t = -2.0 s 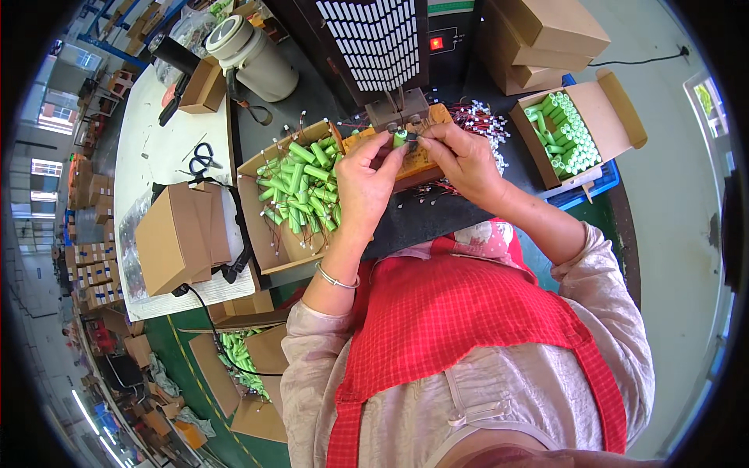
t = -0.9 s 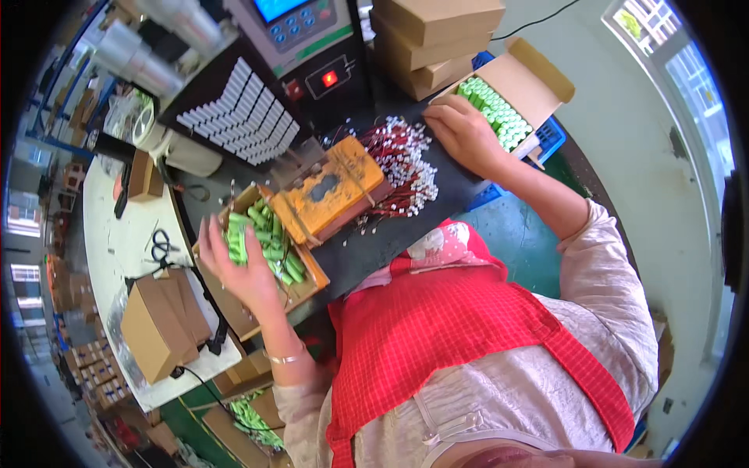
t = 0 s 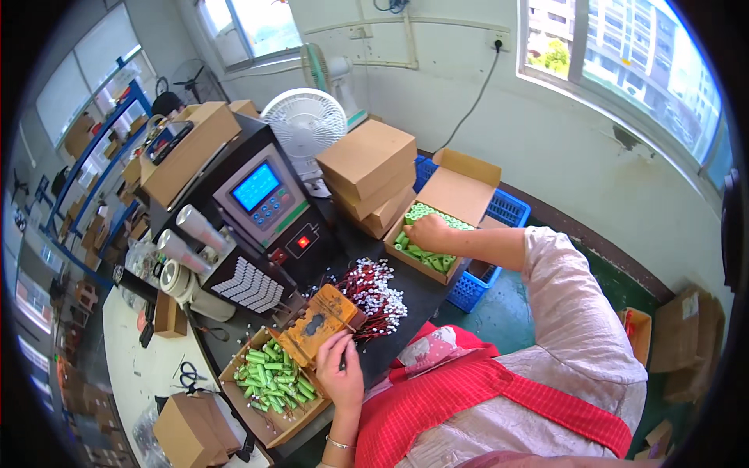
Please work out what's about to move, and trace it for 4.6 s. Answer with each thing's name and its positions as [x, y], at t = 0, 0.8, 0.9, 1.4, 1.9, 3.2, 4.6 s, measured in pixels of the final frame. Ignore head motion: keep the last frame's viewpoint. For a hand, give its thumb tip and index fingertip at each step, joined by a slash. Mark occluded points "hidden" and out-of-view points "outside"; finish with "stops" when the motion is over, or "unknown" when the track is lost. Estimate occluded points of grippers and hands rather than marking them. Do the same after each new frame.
bunch of green batteries: hidden [394, 326] [402, 330] [366, 348] [331, 345] [297, 343] [235, 394]
red and black connector wire: hidden hidden hidden [360, 253] [364, 333] [334, 317] hidden
left hand: [351, 344]/[349, 337] [395, 310]/[397, 307] [408, 317]/[409, 315] [381, 338]/[379, 328] [344, 335]/[337, 326] [316, 338]/[310, 327] [231, 382]/[226, 375]
right hand: [415, 236]/[415, 232] [391, 293]/[386, 288] [372, 277]/[361, 275] [375, 253]/[377, 251] [378, 334]/[375, 335] [340, 315]/[342, 321] [381, 266]/[376, 262]

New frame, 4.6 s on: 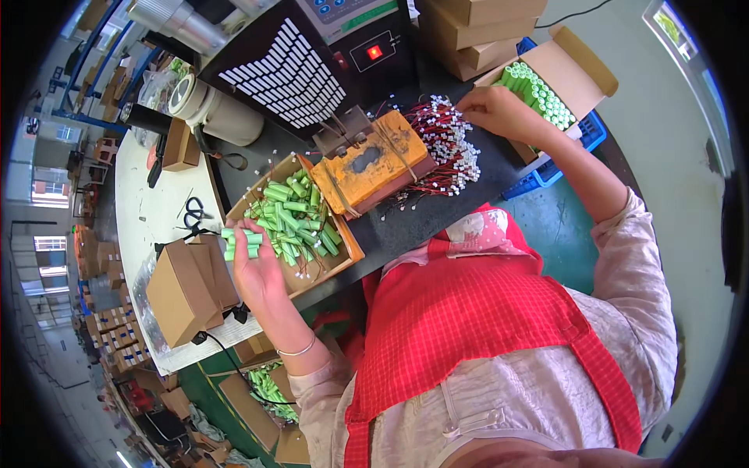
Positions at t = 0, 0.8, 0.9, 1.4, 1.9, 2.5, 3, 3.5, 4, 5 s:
bunch of green batteries: [241, 243] [366, 207] [364, 195] [364, 189] [355, 165] [338, 181] [355, 166] [284, 201] [311, 216] [359, 167]
red and black connector wire: hidden [478, 129] [476, 159] [402, 178] [383, 146] [390, 158] [374, 147] hidden hidden hidden
red and black connector wire: hidden hidden hidden hidden hidden hidden hidden hidden [456, 123] [384, 149]
left hand: [239, 228]/[235, 218] [379, 200]/[374, 182] [378, 184]/[370, 171] [387, 181]/[374, 167] [370, 162]/[357, 155] [365, 175]/[360, 166] [366, 162]/[358, 155] [298, 191]/[286, 178] [335, 207]/[328, 189] [374, 164]/[360, 152]
right hand: [466, 115]/[460, 109] [490, 129]/[483, 132] [486, 162]/[478, 165] [411, 178]/[409, 180] [389, 147]/[392, 154] [402, 158]/[402, 164] [377, 146]/[380, 156] [435, 111]/[433, 112] [463, 127]/[466, 124] [389, 149]/[393, 155]

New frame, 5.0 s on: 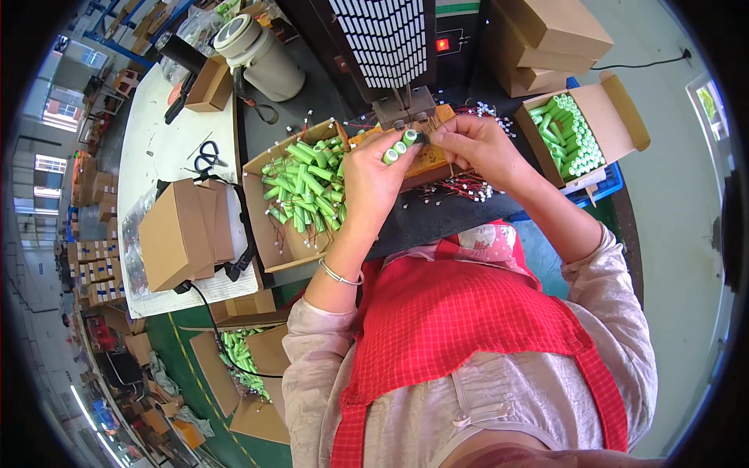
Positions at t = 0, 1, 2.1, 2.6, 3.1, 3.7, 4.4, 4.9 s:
bunch of green batteries: [399, 147] [392, 144] [273, 183] [404, 150] [401, 154] [400, 140] [389, 149] [397, 142]
red and black connector wire: hidden hidden hidden [509, 154] [442, 150] [424, 135] [435, 157] [424, 141]
left hand: [414, 148]/[403, 133] [407, 147]/[398, 137] [288, 179]/[280, 166] [427, 153]/[418, 132] [421, 157]/[412, 140] [414, 141]/[403, 136] [408, 152]/[401, 135] [409, 145]/[399, 133]
right hand: [436, 137]/[436, 144] [438, 143]/[434, 142] [498, 158]/[503, 153] [518, 161]/[518, 165] [450, 153]/[453, 167] [430, 138]/[429, 152] [448, 163]/[443, 166] [433, 145]/[431, 153]

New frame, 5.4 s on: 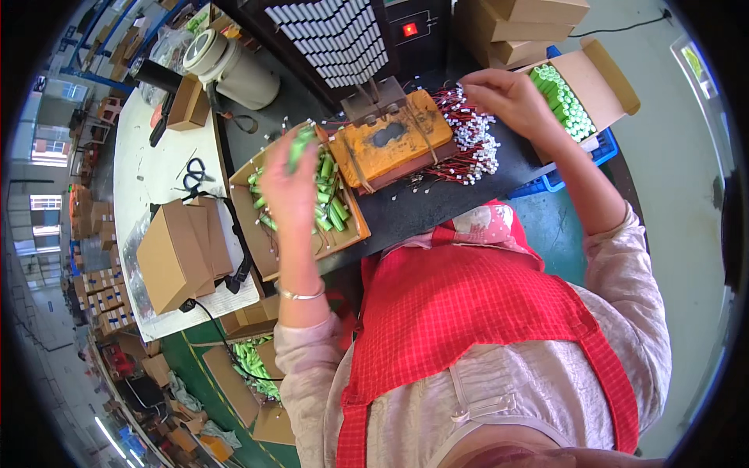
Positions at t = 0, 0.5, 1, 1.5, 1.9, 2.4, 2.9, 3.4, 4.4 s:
bunch of green batteries: [300, 149] [317, 177] [394, 136] [386, 132] [387, 127] [380, 137] [385, 131] [357, 135] hidden
red and black connector wire: hidden hidden [482, 160] [414, 123] [402, 119] [412, 135] [401, 127] [390, 130] hidden
left hand: [311, 145]/[299, 131] [329, 182]/[319, 162] [413, 140]/[402, 119] [395, 141]/[384, 127] [390, 135]/[383, 124] [388, 150]/[378, 137] [385, 140]/[377, 123] [361, 143]/[350, 131] [580, 322]/[587, 303]
right hand: [471, 92]/[464, 88] [495, 110]/[494, 106] [491, 164]/[487, 162] [421, 125]/[424, 134] [407, 122]/[413, 133] [425, 148]/[423, 146] [408, 123]/[410, 135] [417, 130]/[411, 136] [543, 137]/[529, 116]

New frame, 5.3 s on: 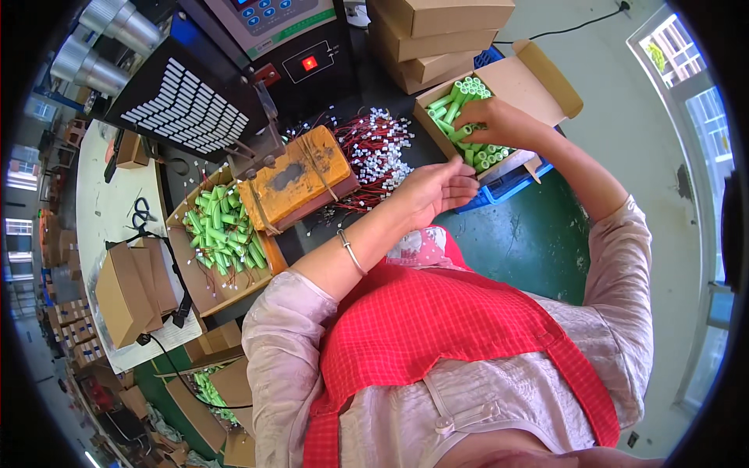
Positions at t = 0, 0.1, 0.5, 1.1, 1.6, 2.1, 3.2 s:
bunch of green batteries: hidden hidden [436, 206] [424, 203] [400, 245] [392, 251] [293, 208]
left hand: [459, 159]/[471, 173] [446, 135]/[476, 164] [448, 183]/[451, 175] [416, 168]/[436, 172] [409, 213]/[415, 194] [409, 248]/[413, 239] [314, 199]/[305, 183]
right hand: [470, 139]/[458, 127] [474, 137]/[464, 124] [464, 156]/[458, 147] [460, 175]/[449, 166] [402, 266]/[376, 233] [382, 129]/[372, 118] [406, 142]/[408, 137]

